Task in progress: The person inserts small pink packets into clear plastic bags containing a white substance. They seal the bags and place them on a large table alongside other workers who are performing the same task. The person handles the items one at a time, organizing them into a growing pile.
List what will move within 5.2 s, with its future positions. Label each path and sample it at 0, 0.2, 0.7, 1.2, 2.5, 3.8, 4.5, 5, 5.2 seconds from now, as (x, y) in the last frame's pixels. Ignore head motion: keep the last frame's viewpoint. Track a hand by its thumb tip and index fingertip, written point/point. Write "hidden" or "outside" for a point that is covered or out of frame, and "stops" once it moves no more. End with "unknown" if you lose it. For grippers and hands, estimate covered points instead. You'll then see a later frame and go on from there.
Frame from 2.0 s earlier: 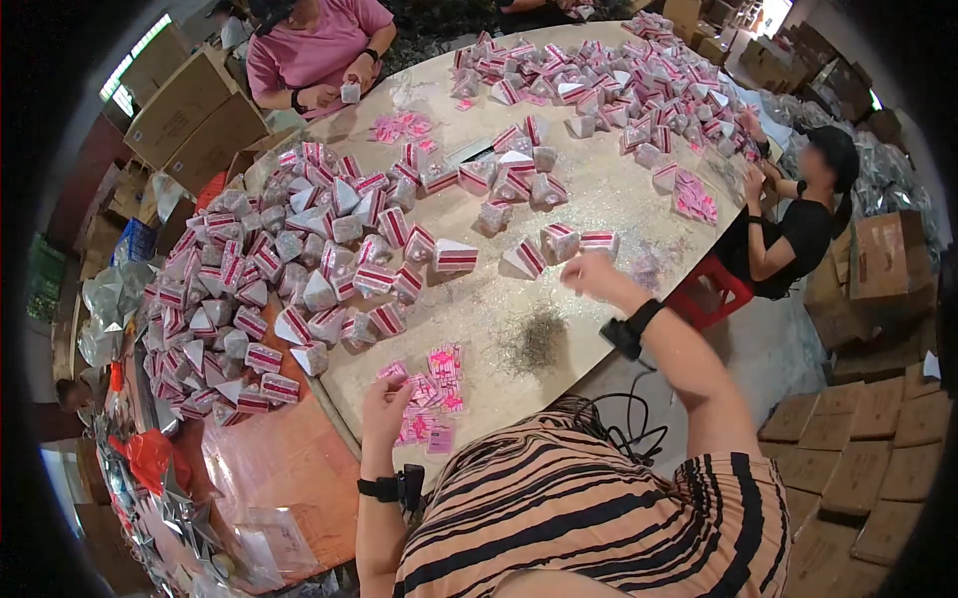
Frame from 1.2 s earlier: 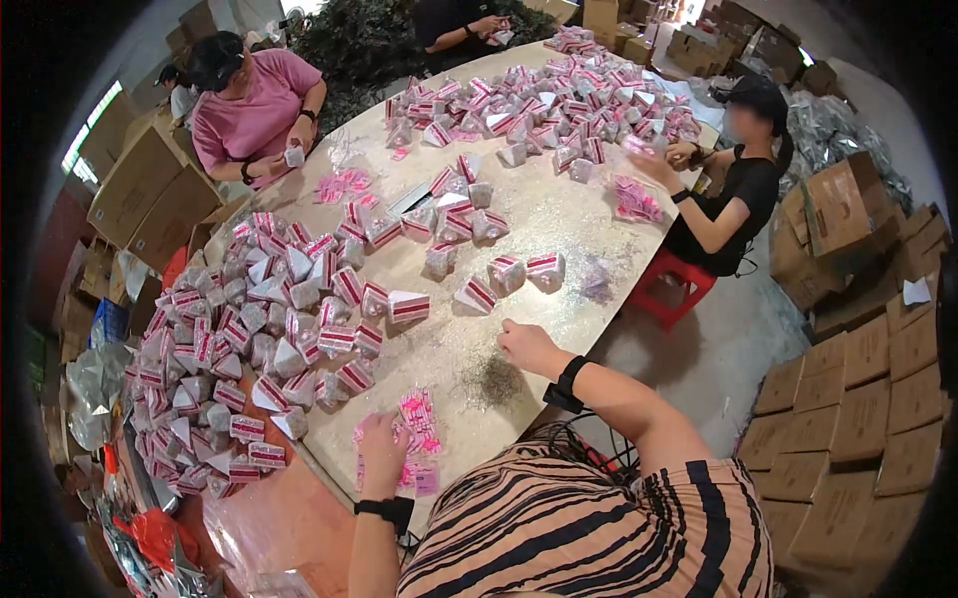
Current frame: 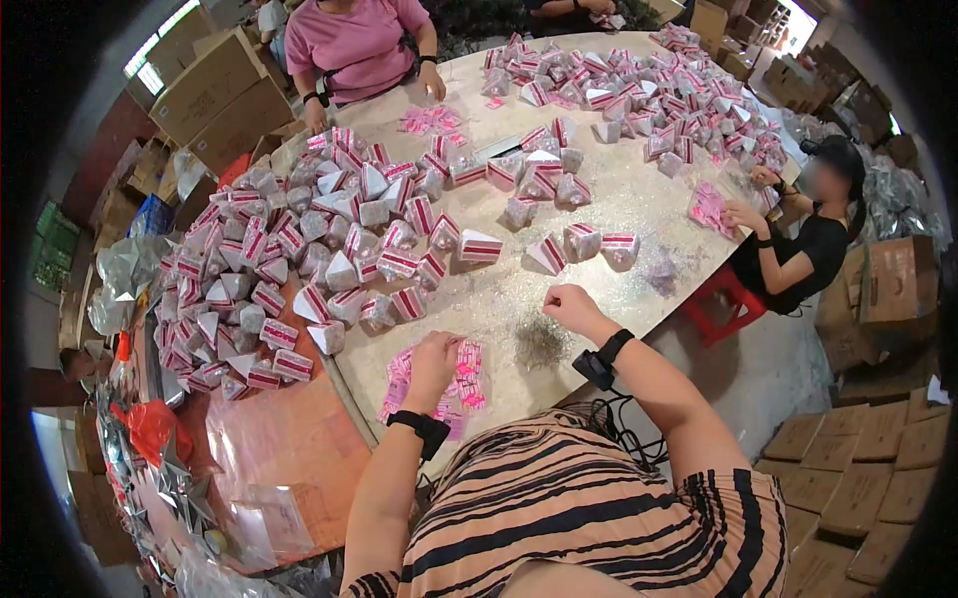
bagged white diamond-shaped item with pink label: (409, 303) (409, 303) (409, 303) (409, 303) (409, 303) (409, 303) (411, 278) (350, 329) (354, 333)
small pink packet: (448, 342) (448, 342) (446, 340) (456, 330) (436, 337) (480, 352) (448, 346) (419, 341) (414, 341)
left hand: (457, 345)/(457, 341) (454, 344)/(455, 340) (446, 337)/(453, 338) (446, 323)/(461, 327) (430, 342)/(431, 342) (460, 339)/(464, 341) (441, 286)/(426, 276) (361, 330)/(350, 317) (363, 338)/(350, 326)
right hand: (547, 308)/(549, 306) (549, 314)/(550, 315) (547, 307)/(554, 313) (509, 301)/(511, 306) (449, 323)/(443, 326) (476, 335)/(470, 335) (491, 303)/(490, 305) (413, 317)/(408, 312) (398, 321)/(398, 316)

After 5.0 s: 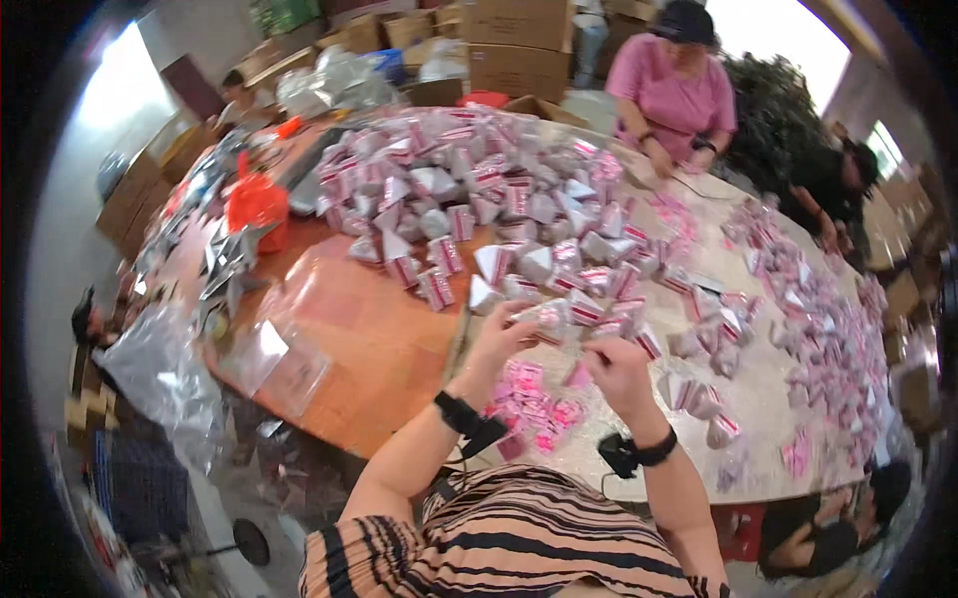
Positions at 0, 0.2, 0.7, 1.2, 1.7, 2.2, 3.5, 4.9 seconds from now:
bagged white diamond-shaped item with pink label: (545, 318) (549, 326) (549, 332) (551, 335) (555, 347) (573, 389) hidden hidden
left hand: (537, 323)/(533, 305) (537, 330)/(531, 311) (539, 344)/(530, 316) (546, 357)/(543, 328) (541, 364)/(534, 336) (563, 395)/(563, 368) (561, 418)/(576, 404) (555, 399)/(568, 393)
right hand: (591, 355)/(590, 348) (580, 348)/(582, 345) (571, 356)/(578, 357) (572, 363)/(575, 363) (568, 370)/(569, 377) (580, 400)/(584, 408) (649, 443)/(652, 439) (643, 448)/(643, 448)

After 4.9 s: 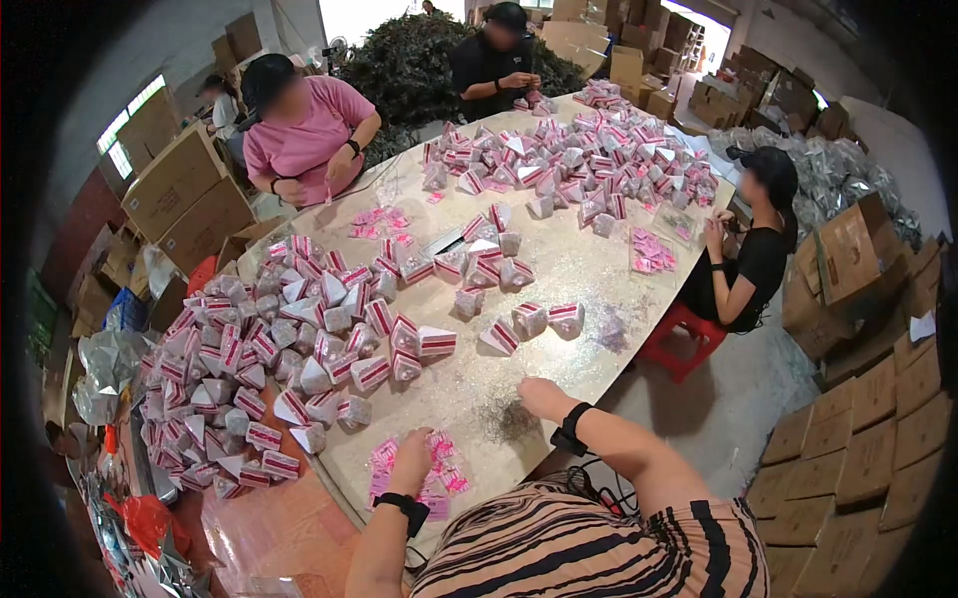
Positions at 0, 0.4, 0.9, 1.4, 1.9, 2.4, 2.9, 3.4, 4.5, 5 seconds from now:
small pink packet: hidden hidden (400, 451) (398, 447) (425, 418) (419, 421) (429, 433) (418, 432) (403, 442) (400, 447)
left hand: (426, 446)/(430, 432) (418, 456)/(418, 439) (406, 456)/(401, 441) (405, 450)/(398, 435) (422, 425)/(412, 405) (414, 431)/(408, 412) (424, 423)/(420, 413) (400, 424)/(399, 427) (399, 455)/(402, 439) (410, 462)/(411, 461)
right hand: (526, 398)/(526, 397) (521, 403)/(520, 401) (513, 408)/(516, 405) (521, 393)/(523, 389) (480, 394)/(482, 397) (443, 409)/(446, 416) (439, 415)/(440, 424) (425, 427)/(417, 422) (413, 449)/(416, 453) (421, 458)/(419, 452)

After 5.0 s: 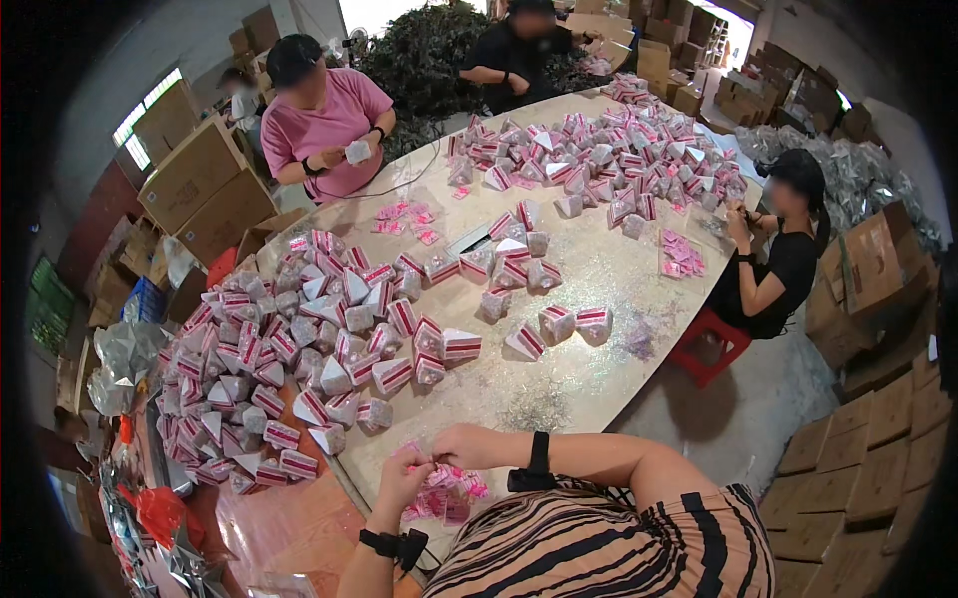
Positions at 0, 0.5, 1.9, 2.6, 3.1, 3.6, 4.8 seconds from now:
bagged white diamond-shaped item with pink label: (374, 414) (374, 414) (368, 384) (369, 389) (367, 391) (368, 392) (374, 399)
small pink packet: (421, 453) (445, 423) (399, 349) (405, 352) (405, 354) (408, 353) (415, 355)
left hand: (430, 468)/(431, 467) (421, 449)/(412, 446) (371, 393)/(363, 377) (380, 400)/(355, 386) (385, 400)/(351, 391) (386, 401)/(352, 392) (386, 410)/(360, 401)
right hand: (441, 464)/(440, 458) (455, 459)/(448, 452) (406, 394)/(410, 388) (411, 396)/(412, 391) (410, 396)/(415, 391) (410, 397)/(415, 391) (412, 406)/(415, 402)

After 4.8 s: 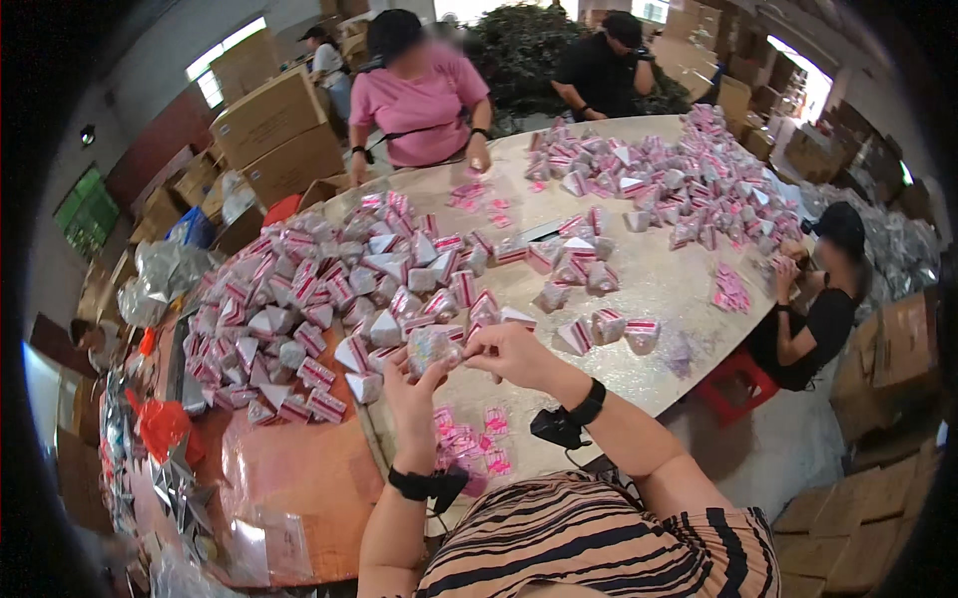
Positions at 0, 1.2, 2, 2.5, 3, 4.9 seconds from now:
left hand: (444, 361)/(418, 348) (463, 464)/(446, 427) (445, 434)/(445, 430) (425, 416)/(422, 417) (420, 408)/(422, 416) (464, 404)/(463, 401)
right hand: (470, 363)/(473, 360) (656, 270)/(663, 259) (571, 402)/(572, 401) (569, 396)/(565, 392) (560, 401)/(561, 400) (477, 397)/(472, 399)

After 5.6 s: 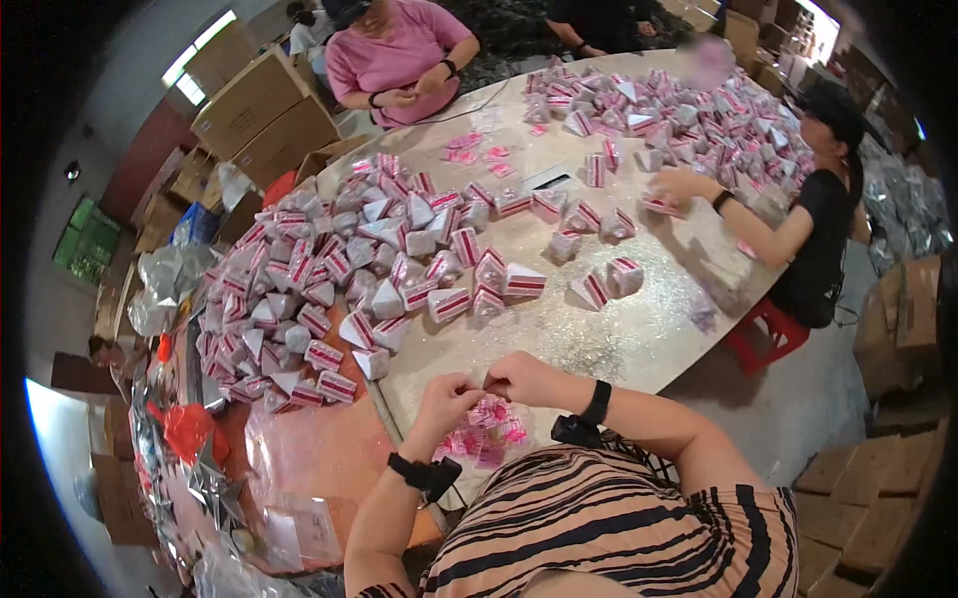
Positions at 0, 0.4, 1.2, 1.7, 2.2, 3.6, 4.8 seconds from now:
bagged white diamond-shaped item with pink label: (486, 303) (486, 303) (490, 311) (471, 317) (470, 320) (483, 354) hidden
small pink packet: (485, 393) (497, 371) hidden hidden hidden hidden hidden
left hand: (480, 393)/(477, 397) (491, 362)/(491, 362) (484, 319)/(470, 307) (476, 328)/(467, 310) (486, 334)/(454, 314) (481, 360)/(465, 347) (433, 361)/(394, 319)
right hand: (492, 392)/(491, 390) (513, 372)/(515, 365) (529, 324)/(531, 321) (509, 330)/(516, 326) (512, 339)/(517, 333) (509, 361)/(512, 366) (432, 250)/(416, 217)

